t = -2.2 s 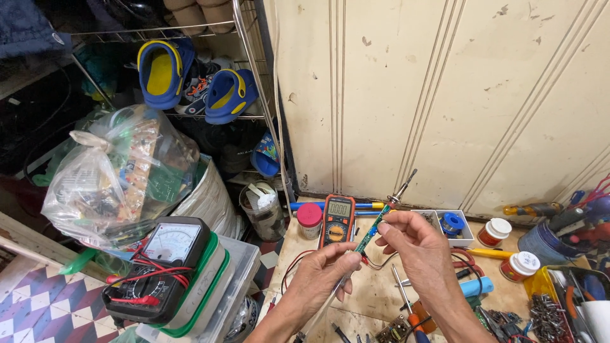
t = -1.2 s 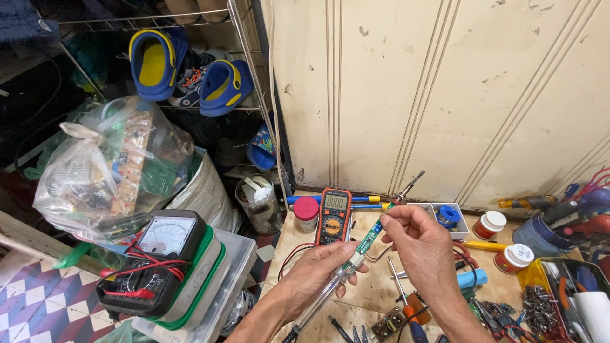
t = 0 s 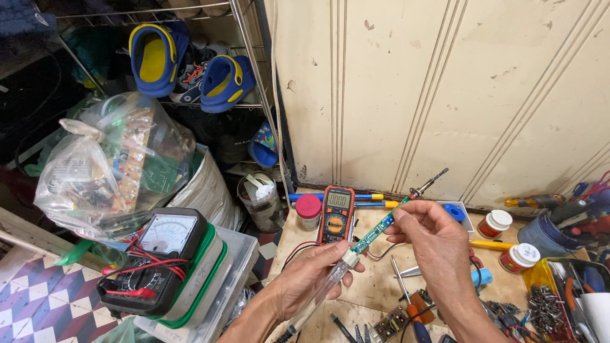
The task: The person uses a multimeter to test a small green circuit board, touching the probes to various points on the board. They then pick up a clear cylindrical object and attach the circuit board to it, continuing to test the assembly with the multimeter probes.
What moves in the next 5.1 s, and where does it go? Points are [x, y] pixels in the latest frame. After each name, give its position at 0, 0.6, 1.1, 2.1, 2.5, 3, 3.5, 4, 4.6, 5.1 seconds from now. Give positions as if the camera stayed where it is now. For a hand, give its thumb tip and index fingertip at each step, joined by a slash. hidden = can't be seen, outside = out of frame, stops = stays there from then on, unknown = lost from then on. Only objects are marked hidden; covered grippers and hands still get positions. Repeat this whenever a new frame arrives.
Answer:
green circuit board with soldering iron tip: [395, 212] [393, 217] [400, 210] [415, 228] [418, 228] [412, 215] [414, 208] [416, 208] [412, 213] [393, 219]
clear cylindrical handle: [320, 294] [324, 294] [323, 291] [333, 264] [332, 264] [330, 261] [332, 263] [332, 257] stops
left hand: [347, 243]/[363, 252] [351, 247]/[367, 253] [362, 274]/[363, 240] [355, 262]/[354, 249] [352, 261]/[354, 248] [357, 266]/[352, 246] [362, 270]/[342, 250] [363, 259]/[348, 238] [360, 258]/[350, 228] [361, 252]/[354, 230]
right hand: [398, 212]/[398, 210] [387, 217]/[398, 215] [392, 215]/[403, 207] [386, 239]/[410, 234] [390, 237]/[411, 235] [388, 234]/[406, 222] [394, 223]/[410, 212] [401, 213]/[415, 212] [404, 210]/[416, 209] [378, 222]/[395, 213]

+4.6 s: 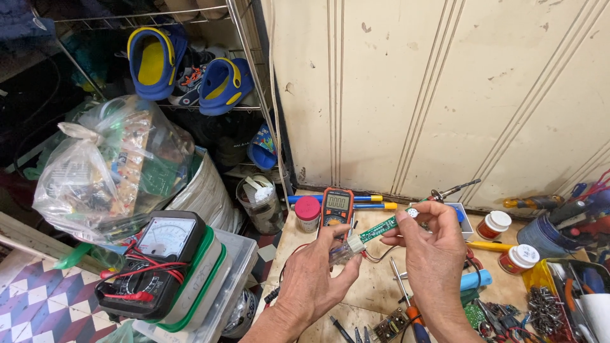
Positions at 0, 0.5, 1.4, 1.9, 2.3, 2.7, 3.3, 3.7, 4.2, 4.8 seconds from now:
green circuit board with soldering iron tip: [410, 214] [391, 221] [402, 210] [407, 205] [409, 204] [407, 206] [405, 207] [398, 214] [421, 213] [398, 219]
clear cylindrical handle: [332, 257] [334, 255] [333, 289] [329, 292] [331, 292] [333, 292] [326, 296] [349, 271] stops
left hand: [359, 259]/[349, 229] [360, 253]/[352, 231] [352, 252]/[369, 250] [349, 255]/[369, 252] [346, 257]/[366, 251] [349, 252]/[365, 256] [360, 273]/[362, 262] [359, 281]/[365, 261] stops
right hand: [402, 211]/[414, 210] [376, 223]/[394, 214] [391, 215]/[401, 208] [397, 211]/[407, 202] [400, 210]/[411, 201] [397, 211]/[408, 204] [396, 213]/[406, 204] [379, 237]/[394, 223] [401, 234]/[419, 223] [382, 240]/[397, 229]

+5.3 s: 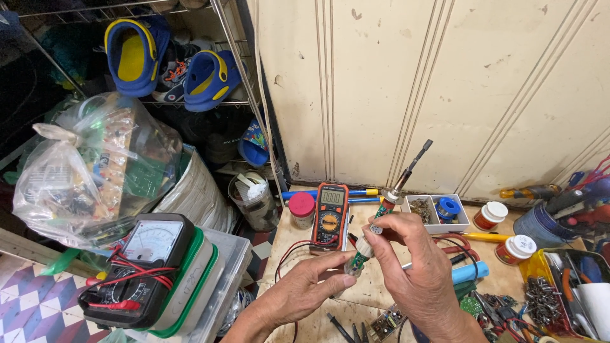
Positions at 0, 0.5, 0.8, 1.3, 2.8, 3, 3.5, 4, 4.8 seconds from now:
green circuit board with soldering iron tip: [383, 212] [393, 203] [391, 208] [393, 208] [396, 204] [397, 205] [416, 197] [398, 211] [419, 199]
clear cylindrical handle: [347, 272] [334, 298] [342, 310] [333, 304] [333, 302] [331, 301] [302, 294] [314, 284] [327, 272]
left hand: [354, 278]/[366, 266] [357, 275]/[367, 270] [361, 278]/[365, 284] [357, 268]/[365, 271] [351, 269]/[366, 266] [352, 269]/[366, 266] [353, 255]/[348, 268] [360, 272]/[361, 267] [350, 285]/[347, 267]
right hand: [369, 238]/[379, 222] [381, 221]/[389, 209] [383, 216]/[389, 208] [385, 213]/[392, 209] [389, 212]/[397, 203] [389, 213]/[396, 203] [407, 203]/[417, 197] [393, 207]/[402, 201] [410, 204]/[425, 197]

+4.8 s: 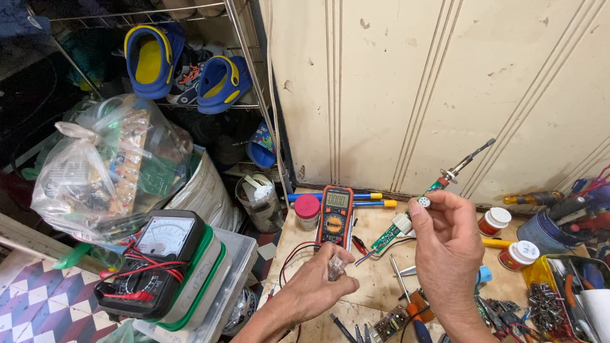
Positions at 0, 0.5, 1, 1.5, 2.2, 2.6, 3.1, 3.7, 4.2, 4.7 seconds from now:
green circuit board with soldering iron tip: [424, 200] [434, 202] [412, 208] [395, 213] [390, 210] [391, 209] [409, 204] [394, 213] [377, 217] [371, 222]
clear cylindrical handle: [333, 270] [347, 273] [342, 270] [345, 273] [350, 273] [348, 276] [350, 278] [341, 260] [334, 256] [331, 257]
left hand: [355, 282]/[352, 266] [359, 282]/[361, 260] [357, 278]/[347, 268] [363, 281]/[344, 273] [366, 283]/[340, 279] [368, 284]/[338, 281] [369, 289]/[357, 284] [356, 264]/[359, 248] [352, 258]/[350, 221] [345, 259]/[345, 234]
right hand: [415, 205]/[430, 198] [415, 219]/[434, 210] [395, 227]/[412, 214] [379, 233]/[394, 220] [375, 232]/[385, 220] [379, 227]/[388, 215] [400, 209]/[409, 202] [383, 217]/[393, 210] [370, 223]/[375, 218] [363, 228]/[368, 223]

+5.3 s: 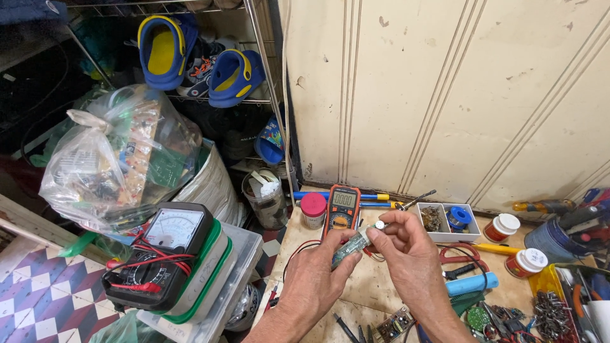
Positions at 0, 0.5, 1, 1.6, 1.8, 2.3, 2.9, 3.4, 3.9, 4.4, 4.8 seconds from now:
green circuit board with soldering iron tip: [380, 225] [383, 224] [384, 211] [386, 211] [382, 213] [383, 216] [392, 216] stops
clear cylindrical handle: [339, 254] [341, 254] [345, 245] [345, 246] [345, 250] [346, 252] [349, 249] stops
left hand: [357, 256]/[353, 235] [358, 256]/[354, 222] [362, 245]/[360, 217] [365, 246]/[351, 208] [369, 249]/[359, 232] [370, 250]/[361, 234] [374, 250]/[365, 226] [374, 248]/[370, 217] [375, 248]/[367, 230] stops
right hand: [371, 232]/[380, 222] [372, 230]/[390, 204] [373, 240]/[415, 198] [368, 239]/[377, 245] [368, 241]/[375, 243] [368, 239]/[378, 239] [381, 231]/[376, 228] [386, 228]/[383, 200] [383, 227]/[387, 208] [382, 226]/[379, 209] [382, 226]/[383, 202]

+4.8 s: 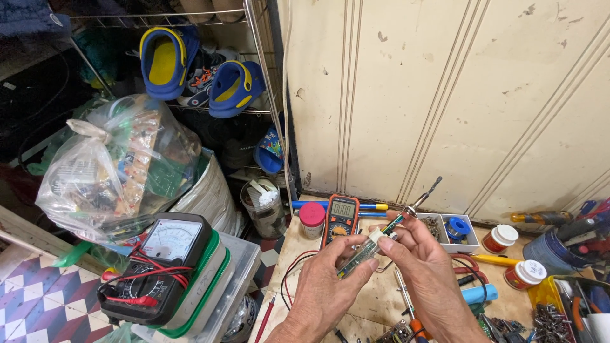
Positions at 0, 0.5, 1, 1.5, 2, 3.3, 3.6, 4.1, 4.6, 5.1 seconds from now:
green circuit board with soldering iron tip: [391, 226] [392, 227] [377, 211] [383, 222] [384, 225] [377, 229] [378, 228] [373, 232] [366, 231] [371, 250]
clear cylindrical handle: [353, 261] [353, 262] [351, 251] [355, 260] [354, 262] [344, 278] [350, 263] [344, 265] [339, 261] [344, 272]
left hand: [375, 262]/[367, 242] [374, 264]/[366, 243] [367, 253]/[358, 225] [374, 259]/[369, 230] [371, 260]/[368, 232] [362, 264]/[370, 249] [365, 263]/[363, 242] [365, 262]/[358, 248] [361, 259]/[352, 248] [364, 272]/[358, 255]
right hand: [382, 239]/[383, 214] [378, 242]/[382, 217] [392, 236]/[394, 223] [387, 232]/[381, 232] [387, 236]/[382, 239] [370, 248]/[371, 247] [369, 247]/[370, 245] [364, 246]/[367, 251] [395, 226]/[384, 224] [383, 231]/[398, 258]

